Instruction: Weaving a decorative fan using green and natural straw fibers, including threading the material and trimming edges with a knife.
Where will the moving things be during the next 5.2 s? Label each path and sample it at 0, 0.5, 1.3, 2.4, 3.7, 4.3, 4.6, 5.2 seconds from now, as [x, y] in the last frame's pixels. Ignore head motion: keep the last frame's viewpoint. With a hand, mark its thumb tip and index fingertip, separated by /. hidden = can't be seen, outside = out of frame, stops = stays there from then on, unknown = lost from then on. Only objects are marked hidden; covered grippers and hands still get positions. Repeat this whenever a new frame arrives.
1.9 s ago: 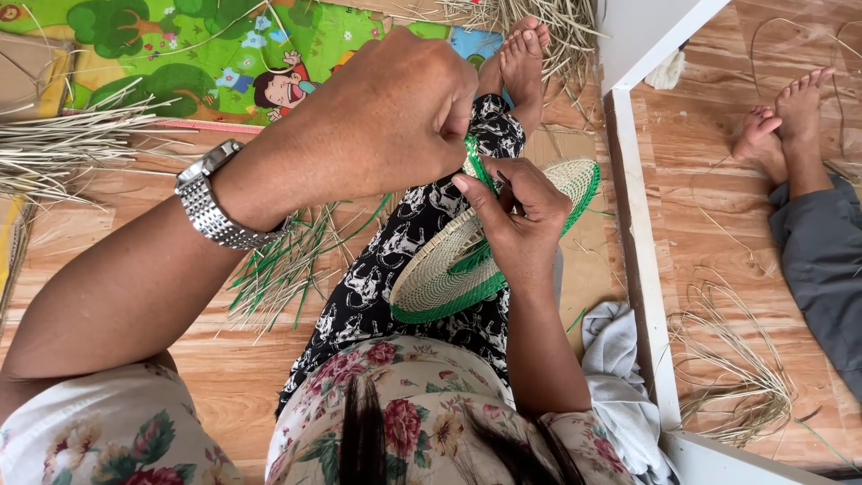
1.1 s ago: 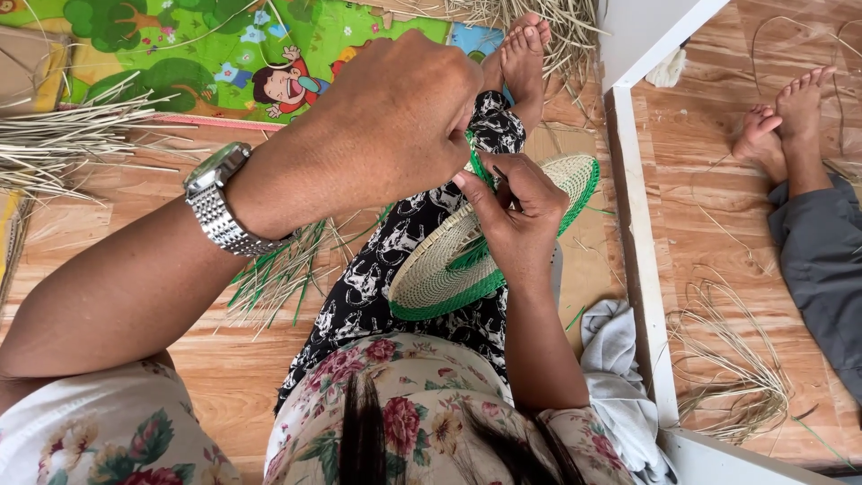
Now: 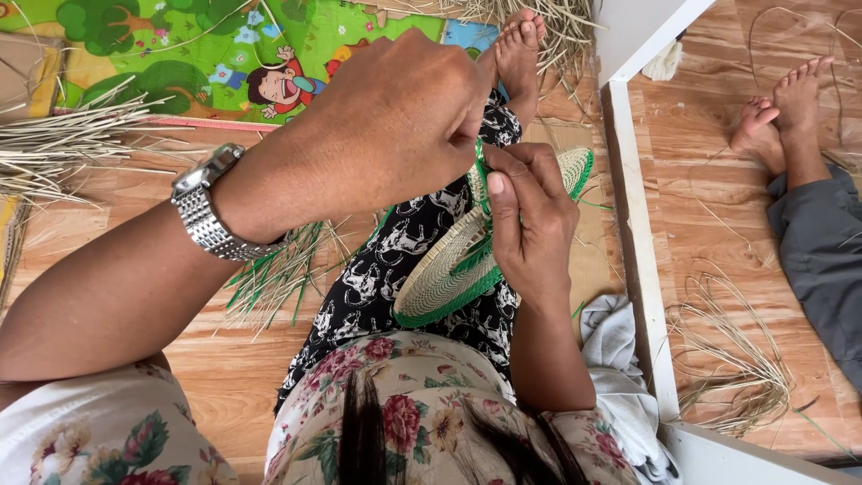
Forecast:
green and natural woven straw fan: [480, 245] [477, 251] [481, 251] [449, 239] [452, 237] [446, 240] [445, 243] [442, 246]
left hand: [451, 136]/[439, 147] [458, 145]/[453, 158] [416, 152]/[417, 158] [435, 148]/[436, 155] [443, 154]/[437, 159] [419, 148]/[415, 153] [418, 137]/[398, 150] [410, 135]/[392, 135]
right hand: [495, 175]/[482, 150] [497, 176]/[496, 145] [450, 168]/[442, 150] [462, 191]/[462, 159] [467, 186]/[463, 151] [449, 173]/[450, 142] [444, 171]/[445, 143] [443, 174]/[435, 146]

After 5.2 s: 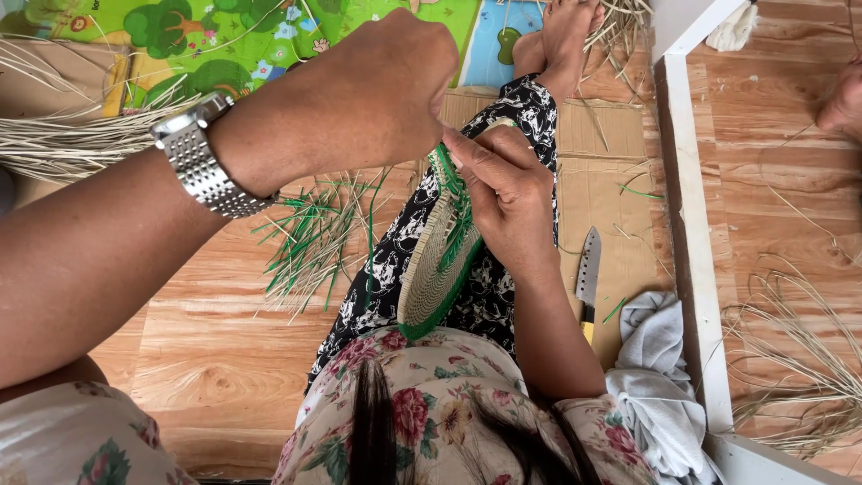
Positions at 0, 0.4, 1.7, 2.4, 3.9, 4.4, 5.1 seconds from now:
natural straw strand: hidden hidden hidden [384, 153] [379, 152] [374, 155] [369, 141]
left hand: [414, 121]/[396, 121] [411, 123]/[387, 123] [408, 120]/[407, 124] [399, 116]/[397, 123] [394, 125]/[388, 121] [378, 126]/[378, 128] [352, 118]/[365, 132]
right hand: [456, 162]/[443, 132] [455, 164]/[441, 133] [442, 153]/[439, 125] [435, 155]/[432, 124] [433, 153]/[417, 121] [433, 153]/[408, 120] [430, 153]/[404, 116]

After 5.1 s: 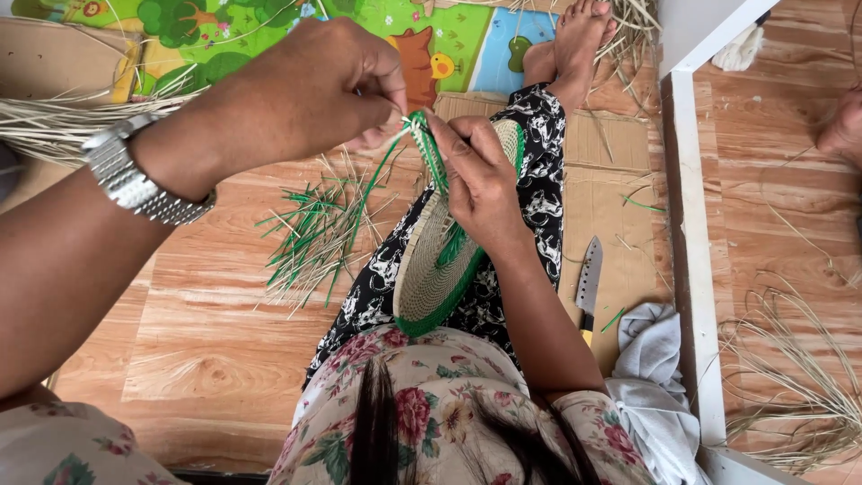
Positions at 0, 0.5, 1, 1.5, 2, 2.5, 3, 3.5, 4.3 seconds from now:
natural straw strand: [391, 139] hidden hidden hidden [377, 134] [368, 138] hidden hidden [363, 139]
left hand: [376, 115]/[387, 129] [387, 128]/[370, 132] [404, 137]/[407, 138] [377, 115]/[370, 114] [377, 112]/[372, 115] [382, 116]/[367, 118] [377, 118]/[356, 119] [367, 110]/[345, 114] [373, 112]/[342, 112]
right hand: [448, 155]/[426, 116] [439, 161]/[415, 112] [430, 157]/[430, 148] [430, 156]/[431, 136] [432, 142]/[427, 130] [427, 143]/[420, 126] [422, 143]/[413, 124] stops

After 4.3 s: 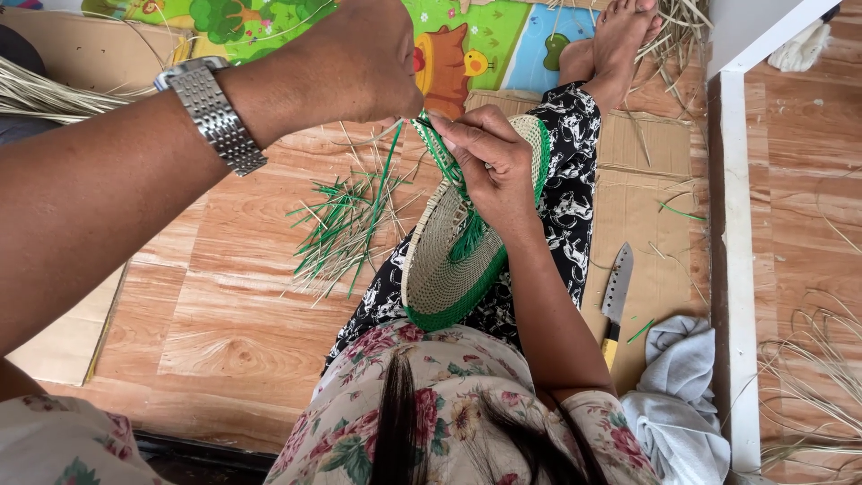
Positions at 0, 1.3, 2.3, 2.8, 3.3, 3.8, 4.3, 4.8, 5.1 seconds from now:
natural straw strand: [388, 131] [385, 127] [391, 125] [395, 129] [398, 134] [399, 135] [395, 150] [390, 164] [389, 170]
left hand: [399, 104]/[368, 103] [393, 92]/[365, 90] [391, 103]/[397, 108] [392, 75]/[374, 94] [392, 112]/[399, 119] [397, 94]/[396, 95] [400, 121]/[409, 116] [408, 133]/[420, 127] [409, 142]/[419, 135]
right hand: [440, 140]/[433, 115] [439, 138]/[431, 113] [448, 140]/[436, 112] [445, 140]/[436, 113] [454, 149]/[439, 120] [462, 157]/[439, 120] [455, 162]/[435, 121] [460, 167]/[439, 132] [460, 173]/[440, 140]

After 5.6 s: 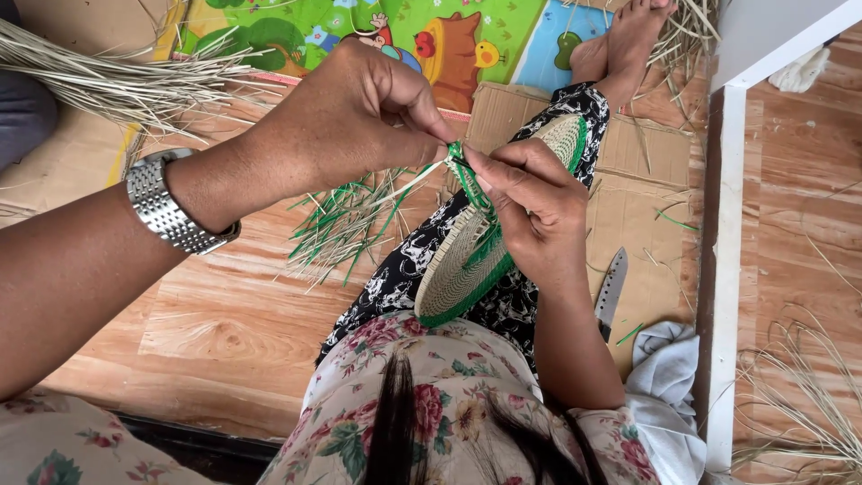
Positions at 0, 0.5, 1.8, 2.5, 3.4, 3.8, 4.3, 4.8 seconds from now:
natural straw strand: [416, 179] [408, 189] [390, 219] [389, 227] hidden hidden hidden hidden
small dark weaving needle: hidden hidden [449, 150] [448, 148] [440, 143] [435, 145] [430, 145] [426, 145]
left hand: [436, 157]/[437, 157] [433, 164]/[441, 164] [362, 186]/[381, 180] [379, 211]/[403, 209] [380, 138]/[374, 150] [386, 138]/[365, 149] [381, 126]/[363, 135] [379, 128]/[364, 135]
right hand: [480, 181]/[467, 152] [472, 179]/[465, 160] [466, 166]/[455, 135] [460, 162]/[448, 128] [450, 155]/[437, 124] [447, 160]/[433, 127] [441, 161]/[429, 128] [438, 161]/[424, 128]

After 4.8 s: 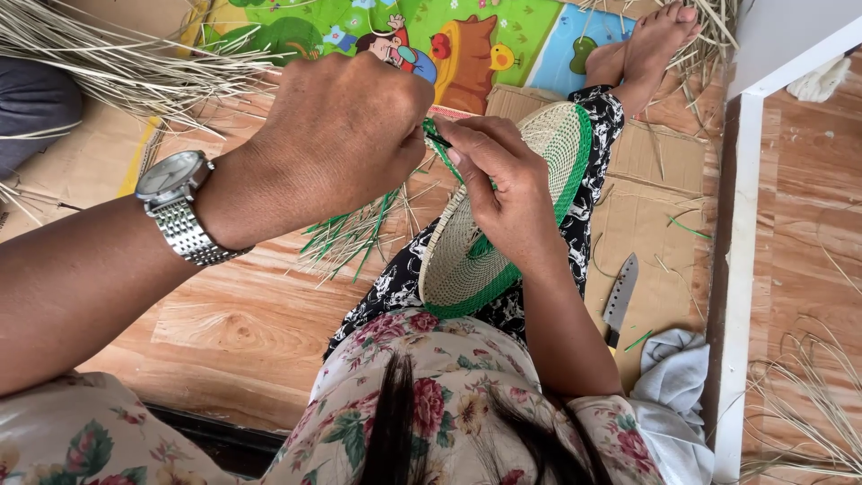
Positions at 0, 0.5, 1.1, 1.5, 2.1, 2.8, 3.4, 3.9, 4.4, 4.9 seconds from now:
left hand: [396, 121]/[381, 127] [397, 122]/[379, 130] [392, 133]/[385, 138] [390, 127]/[385, 130] [395, 130]/[389, 137] [394, 126]/[386, 133] [402, 124]/[391, 128] [416, 133]/[403, 135] [431, 126]/[425, 124] [412, 142]/[421, 135]
right hand: [451, 156]/[439, 123] [451, 156]/[437, 123] [453, 163]/[433, 126] [452, 166]/[431, 127] [454, 166]/[435, 127] [451, 165]/[433, 124] [458, 165]/[438, 125] [461, 164]/[444, 127] [469, 162]/[455, 129] [479, 174]/[477, 137]

